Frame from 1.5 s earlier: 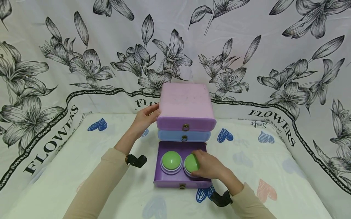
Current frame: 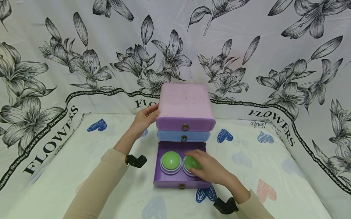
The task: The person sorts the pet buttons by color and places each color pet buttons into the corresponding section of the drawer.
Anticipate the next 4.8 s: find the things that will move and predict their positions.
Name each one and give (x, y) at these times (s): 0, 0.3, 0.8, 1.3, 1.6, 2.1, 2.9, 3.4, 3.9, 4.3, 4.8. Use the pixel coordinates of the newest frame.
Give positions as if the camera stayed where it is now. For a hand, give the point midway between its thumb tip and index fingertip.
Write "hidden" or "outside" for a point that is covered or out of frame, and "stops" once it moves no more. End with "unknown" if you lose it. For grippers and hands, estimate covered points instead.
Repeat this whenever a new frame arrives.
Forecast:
purple plastic drawer: (182, 170) (182, 170) (182, 170) (182, 170) (182, 170) (182, 170) (181, 168) (181, 162) (182, 156) (182, 153) (182, 148)
right hand: (183, 163) (185, 171) (187, 193) (184, 198) (181, 198) (177, 197) (173, 189) (172, 180) (174, 169) (174, 163) (174, 156)

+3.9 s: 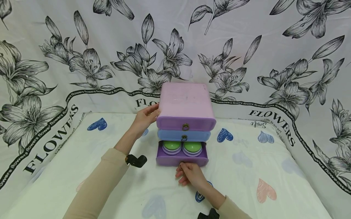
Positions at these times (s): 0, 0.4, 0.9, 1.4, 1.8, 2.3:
purple plastic drawer: (182, 156) (182, 152) (182, 148) (182, 146) stops
right hand: (174, 169) (174, 162) (174, 155) (175, 152) stops

